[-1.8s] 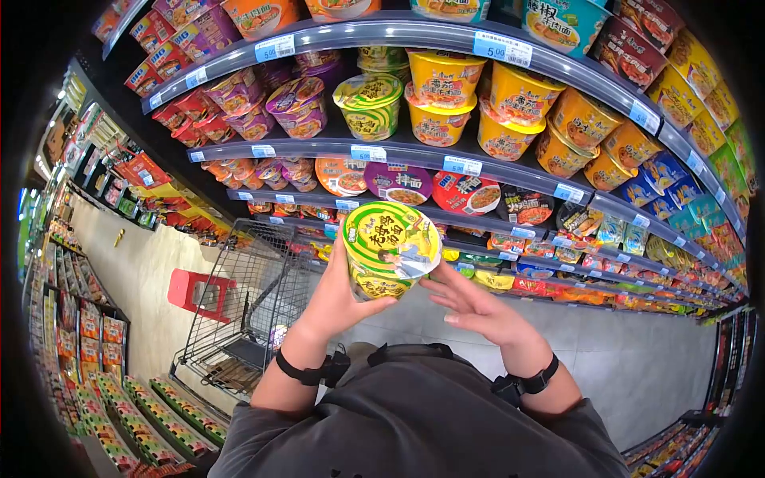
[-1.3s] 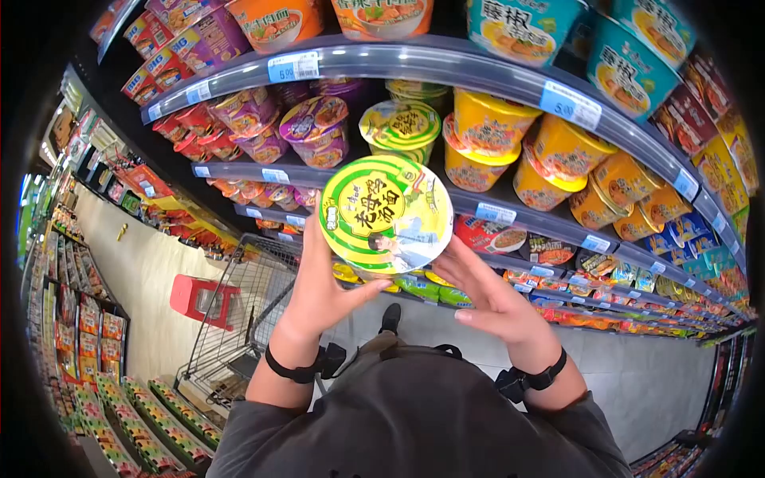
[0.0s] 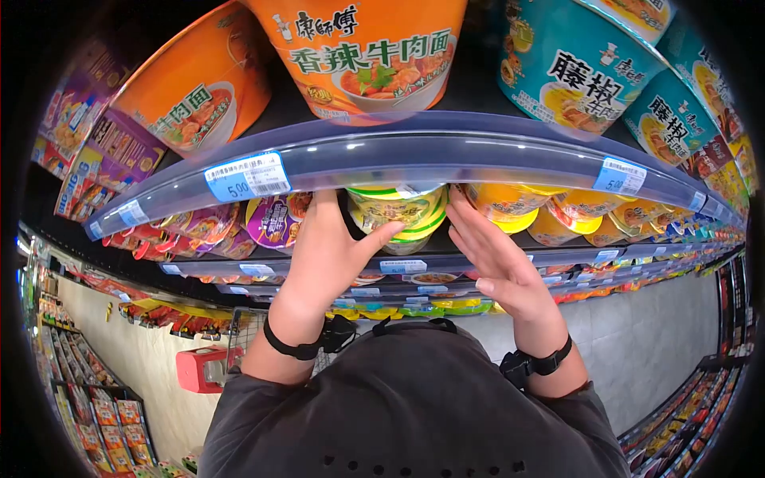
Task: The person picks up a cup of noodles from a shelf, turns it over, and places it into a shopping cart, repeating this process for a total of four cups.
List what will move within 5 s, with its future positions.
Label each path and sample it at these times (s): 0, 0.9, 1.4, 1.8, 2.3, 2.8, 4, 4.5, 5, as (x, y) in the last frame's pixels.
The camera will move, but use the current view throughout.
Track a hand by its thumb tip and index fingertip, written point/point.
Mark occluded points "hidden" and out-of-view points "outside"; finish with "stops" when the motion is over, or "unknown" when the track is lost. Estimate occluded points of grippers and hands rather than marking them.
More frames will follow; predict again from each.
green and yellow noodle cup: (397, 208) (401, 180) stops
purple noodle cup: (318, 412) (318, 412) (318, 412) (318, 412) (318, 412) (318, 412) (317, 413) (309, 412) (274, 440)
left hand: (397, 229)/(347, 167) (395, 438)/(362, 433) outside outside outside outside (313, 416)/(312, 415) (298, 418)/(300, 416) (263, 458)/(259, 450)
right hand: (480, 289)/(462, 206) (564, 395)/(545, 377) (515, 445)/(493, 438) outside outside outside (312, 412)/(316, 414) (306, 410)/(311, 410) (271, 427)/(278, 430)

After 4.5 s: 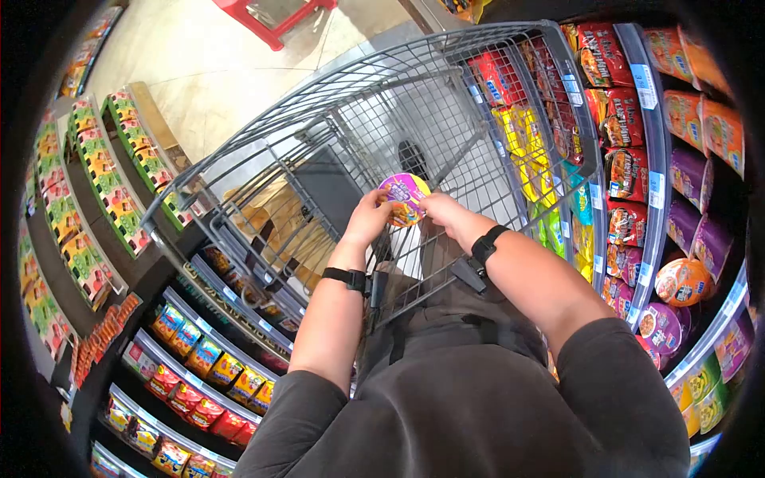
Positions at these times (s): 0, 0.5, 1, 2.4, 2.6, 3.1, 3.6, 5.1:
purple noodle cup: (403, 200) (384, 263) (374, 467) (606, 443) (622, 438) (675, 441) hidden hidden
left hand: (390, 202)/(385, 192) (338, 301)/(337, 272) outside (577, 464)/(626, 444) (600, 458)/(635, 440) (655, 461)/(686, 439) unknown
right hand: (416, 204)/(414, 204) (426, 257)/(423, 264) outside (591, 458)/(614, 435) (600, 456)/(626, 431) (634, 465)/(668, 437) unknown

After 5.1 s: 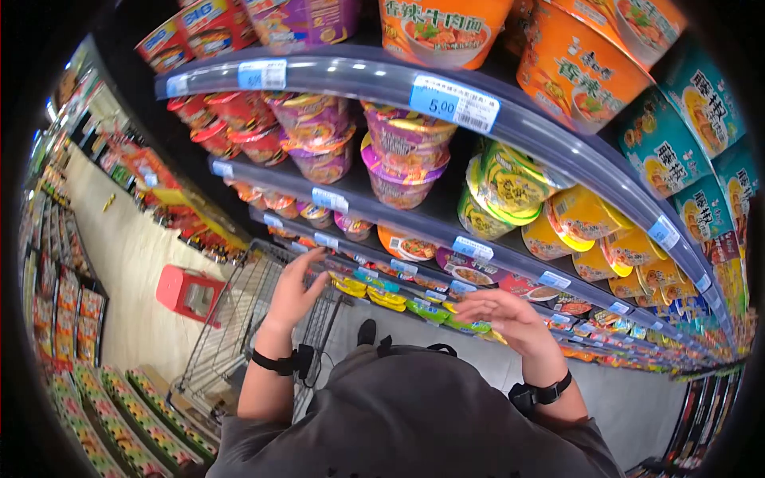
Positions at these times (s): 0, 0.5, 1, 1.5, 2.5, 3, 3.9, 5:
yellow tomato noodle cup: (586, 216) (586, 216) (586, 216) (586, 216) (586, 216) (586, 216) (586, 216) (595, 233)
wire shopping cart: (249, 329) (249, 329) (264, 349) (285, 373) (319, 385) (333, 404) (327, 409) (327, 409)
left hand: (326, 280)/(323, 253) (302, 409)/(280, 401) (319, 417)/(298, 406) (351, 439)/(327, 424) (401, 451)/(378, 438) (455, 449)/(429, 437) (536, 333)/(533, 292) (579, 269)/(580, 207)
right hand: (494, 326)/(468, 296) (520, 392)/(498, 375) (544, 443)/(528, 427) outside outside/(578, 470) (630, 430)/(624, 419) (629, 357)/(624, 315) (615, 301)/(628, 239)

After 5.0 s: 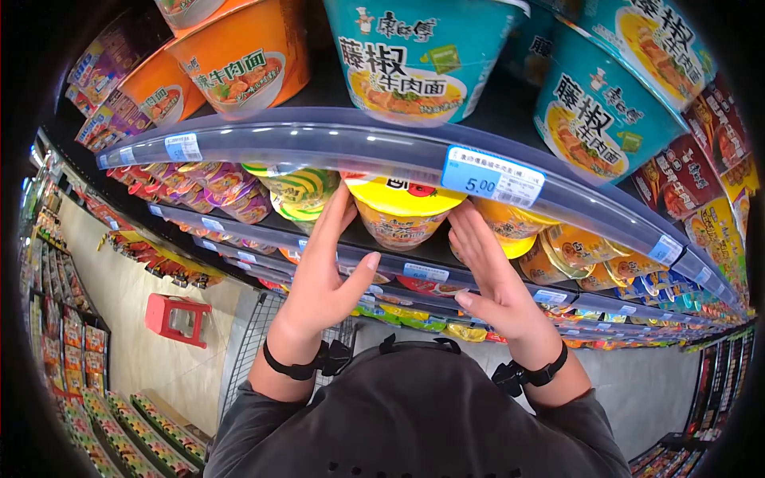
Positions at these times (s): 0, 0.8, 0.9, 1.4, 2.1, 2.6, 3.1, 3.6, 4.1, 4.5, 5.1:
yellow tomato noodle cup: (403, 208) (427, 384) (422, 402) (385, 457) outside (281, 467) (313, 416) (329, 412) (321, 413) stops
left hand: (373, 259)/(346, 184) (410, 434)/(384, 403) (409, 447)/(386, 418) outside/(355, 469) outside outside/(261, 475) (303, 429)/(302, 429) (326, 421)/(330, 422) (313, 422)/(319, 420) (278, 459)/(273, 451) outside
right hand: (458, 298)/(467, 205) (492, 413)/(473, 361) (486, 425)/(461, 381) (448, 464)/(413, 443) outside (290, 477)/(282, 463) (304, 412)/(308, 409) (313, 406)/(317, 401) (313, 402)/(316, 402) (299, 403)/(297, 403) (383, 425)/(375, 420)

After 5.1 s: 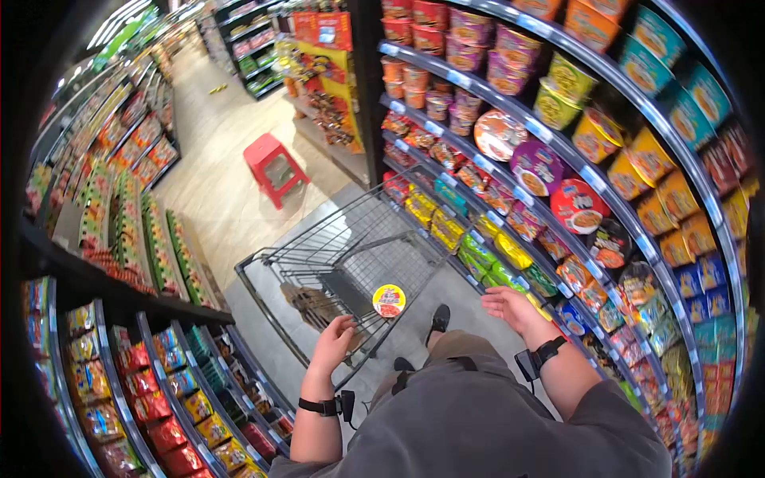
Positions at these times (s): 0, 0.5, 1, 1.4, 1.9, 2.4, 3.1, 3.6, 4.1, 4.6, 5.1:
yellow tomato noodle cup: (649, 155) (649, 155) (649, 155) (649, 155) (649, 155) (649, 155) (652, 161) (658, 202) (626, 273) (541, 307) (368, 357)
left hand: (351, 330)/(351, 320) (425, 301)/(427, 288) (538, 280)/(540, 267) (573, 281)/(574, 266) (615, 193)/(618, 176) (630, 147)/(631, 131) (634, 159)/(633, 133) (640, 225)/(641, 186) (608, 306)/(621, 265) (512, 355)/(516, 311) (350, 404)/(328, 363)
right hand: (497, 295)/(488, 291) (570, 318)/(562, 310) (632, 347)/(626, 339) (651, 333)/(646, 319) (666, 259)/(669, 224) (666, 205)/(668, 177) (668, 210)/(668, 180) (674, 265)/(672, 226) (643, 317)/(632, 278) (583, 343)/(559, 300) (436, 383)/(403, 340)

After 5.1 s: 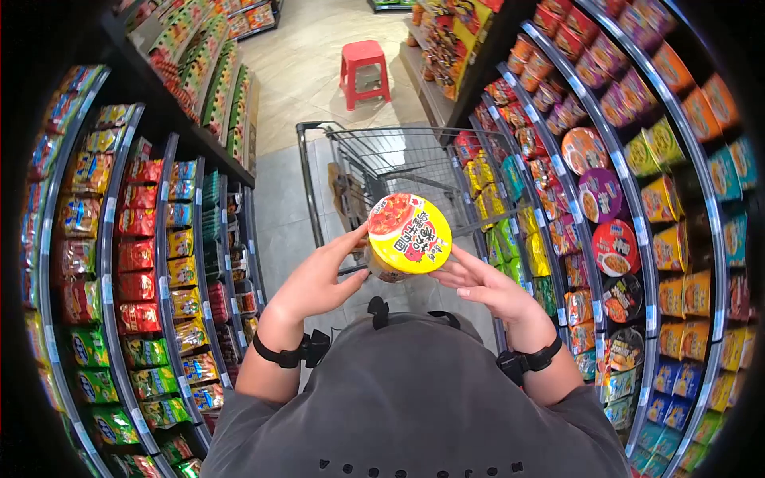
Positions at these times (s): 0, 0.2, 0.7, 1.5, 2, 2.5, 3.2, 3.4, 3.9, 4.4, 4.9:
yellow tomato noodle cup: (408, 237) (375, 229) (396, 194) (414, 223) stops
left hand: (364, 274)/(369, 221) (334, 269)/(338, 219) (364, 217)/(364, 188) (404, 231)/(393, 236) (403, 235)/(390, 236) (383, 195)/(381, 188) (344, 218)/(341, 195) (364, 221)/(364, 197) (446, 220)/(454, 196) (574, 288)/(583, 277) (613, 322)/(623, 310)
right hand: (457, 293)/(443, 242) (427, 276)/(416, 230) (435, 216)/(426, 195) (425, 218)/(420, 218) (425, 221)/(419, 223) (436, 205)/(431, 207) (485, 247)/(475, 243) (506, 272)/(497, 266) (550, 322)/(543, 310) (596, 397)/(595, 385) (629, 408)/(628, 393)

